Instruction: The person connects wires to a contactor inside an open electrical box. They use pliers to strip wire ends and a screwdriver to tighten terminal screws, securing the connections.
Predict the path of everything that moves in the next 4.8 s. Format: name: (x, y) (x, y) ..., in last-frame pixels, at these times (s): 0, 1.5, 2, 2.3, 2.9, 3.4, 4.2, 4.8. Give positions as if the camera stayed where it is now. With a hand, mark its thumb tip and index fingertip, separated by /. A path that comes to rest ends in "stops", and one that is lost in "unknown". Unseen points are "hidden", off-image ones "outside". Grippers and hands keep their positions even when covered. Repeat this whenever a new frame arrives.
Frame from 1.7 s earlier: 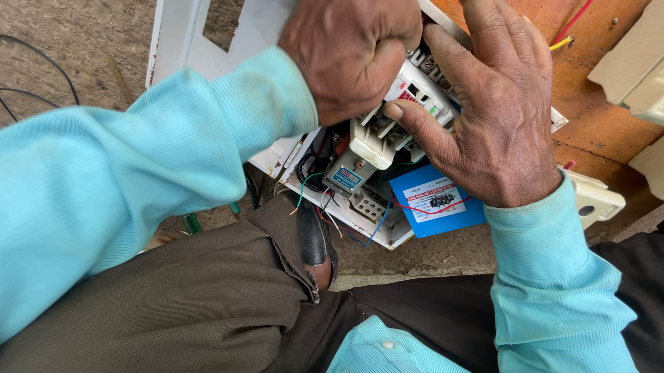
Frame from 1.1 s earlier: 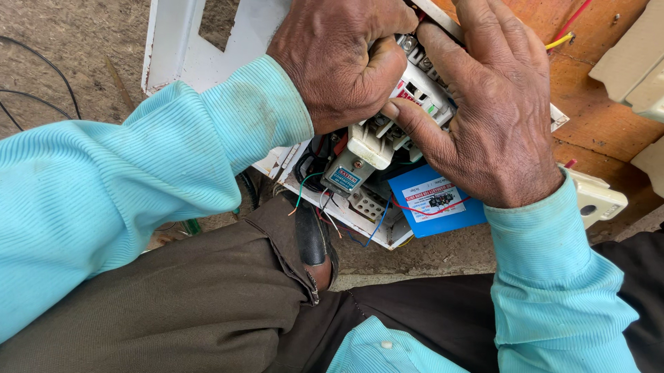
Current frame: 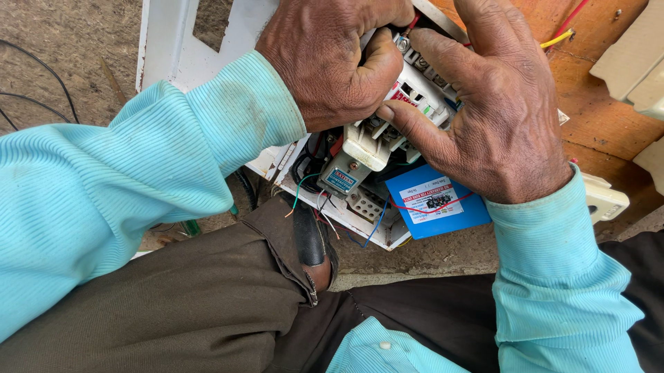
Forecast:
left hand: (373, 41)/(394, 36) (389, 48)/(374, 59) (382, 47)/(403, 37) (382, 44)/(396, 44) (380, 50)/(384, 50) (383, 43)/(384, 48) (388, 45)/(376, 46) (371, 46)/(396, 33)
right hand: (391, 115)/(421, 41) (395, 114)/(434, 42) (389, 114)/(426, 40) (389, 117)/(428, 39) (392, 118)/(425, 43) (396, 122)/(426, 41) (402, 116)/(416, 37) (403, 118)/(417, 40)

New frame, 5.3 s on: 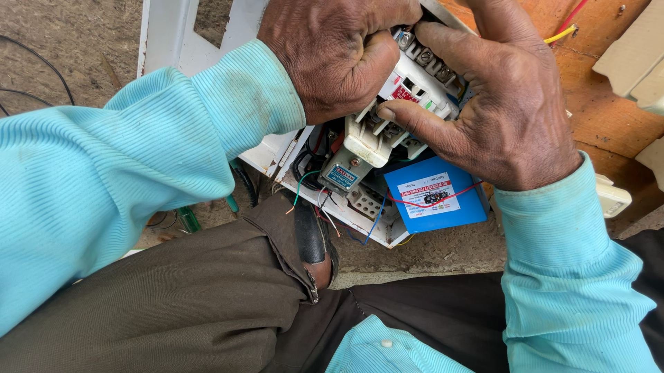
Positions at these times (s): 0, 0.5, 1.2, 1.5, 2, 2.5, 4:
left hand: (375, 35)/(401, 23) (378, 36)/(395, 31) (382, 33)/(394, 33) (377, 34)/(394, 32) (379, 37)/(393, 43) (378, 37)/(385, 48) (379, 32)/(395, 42)

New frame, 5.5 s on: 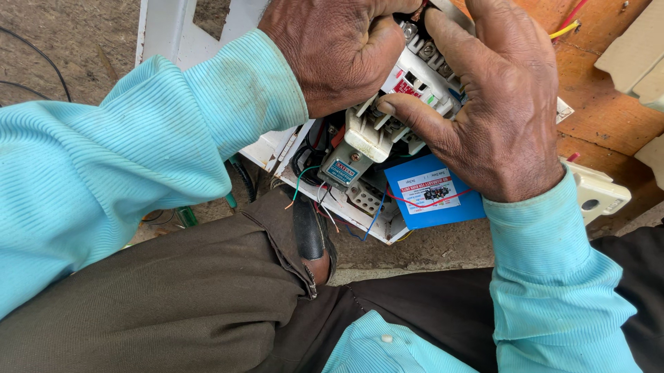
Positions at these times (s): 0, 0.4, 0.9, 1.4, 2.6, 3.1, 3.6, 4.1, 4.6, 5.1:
left hand: (401, 23)/(414, 19) (369, 34)/(414, 16) (381, 44)/(402, 30) (379, 42)/(407, 21) (387, 42)/(402, 31) (383, 43)/(388, 35) (382, 43)/(386, 38) (368, 43)/(369, 42) (383, 44)/(384, 40) (371, 28)/(380, 37)
right hand: (391, 110)/(434, 31) (385, 107)/(433, 15) (390, 110)/(429, 32) (401, 112)/(430, 31) (398, 116)/(431, 39) (400, 112)/(427, 39) (400, 117)/(426, 45) (391, 117)/(432, 37) (384, 119)/(418, 19) (390, 113)/(422, 30)

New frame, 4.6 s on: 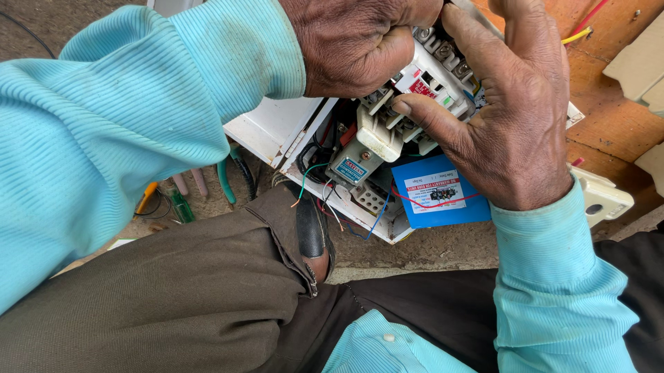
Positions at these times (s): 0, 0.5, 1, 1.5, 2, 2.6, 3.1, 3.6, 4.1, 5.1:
left hand: (404, 37)/(406, 34) (394, 20)/(403, 29) (400, 28)/(396, 32) (412, 24)/(415, 39) (406, 19)/(425, 24) (400, 23)/(442, 7) (387, 20)/(431, 4) unknown
right hand: (402, 114)/(447, 13) (408, 108)/(450, 24) (408, 108)/(448, 20) (408, 109)/(452, 20) (408, 107)/(450, 19) (414, 100)/(454, 11) (409, 106)/(451, 14) (411, 105)/(452, 19) (409, 107)/(455, 16) (401, 108)/(455, 21)

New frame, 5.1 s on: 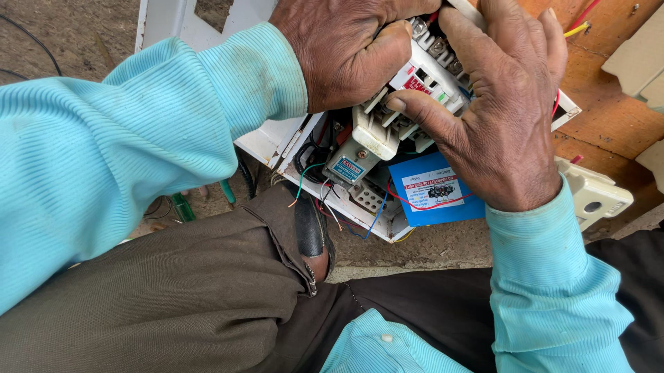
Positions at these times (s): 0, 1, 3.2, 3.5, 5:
left hand: (397, 33)/(423, 14) (389, 23)/(403, 17) (387, 13)/(371, 2) (379, 3)/(372, 5) (392, 12)/(379, 12)

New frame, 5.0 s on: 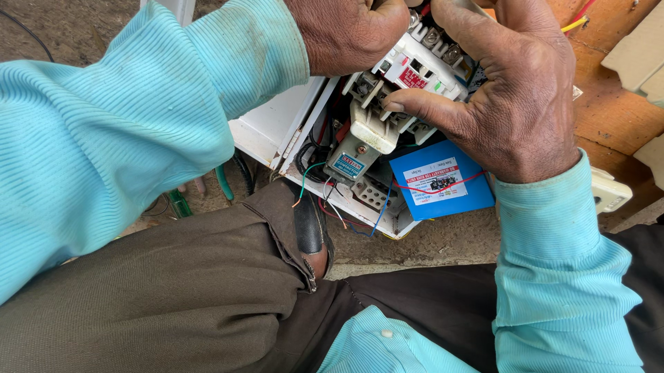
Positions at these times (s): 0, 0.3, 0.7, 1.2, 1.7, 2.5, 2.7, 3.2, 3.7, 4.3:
thin red wire: (463, 181) (463, 181) (463, 181) (463, 181) (463, 181) (478, 183) (477, 182) (482, 186) (473, 186) (474, 188)
left hand: (388, 10)/(376, 11) (388, 8)/(382, 14) (397, 14)/(386, 28) (394, 19)/(424, 3) (394, 24)/(416, 8) (385, 22)/(406, 11) (389, 24)/(410, 12) (382, 23)/(409, 7) (385, 23)/(408, 20) (389, 27)/(410, 24)
right hand: (402, 116)/(443, 13) (403, 115)/(441, 15) (401, 115)/(444, 16) (398, 112)/(444, 24) (399, 107)/(438, 27) (468, 54)/(463, 23) (468, 49)/(458, 27) (495, 56)/(487, 39) (465, 53)/(456, 31) (461, 50)/(453, 27)

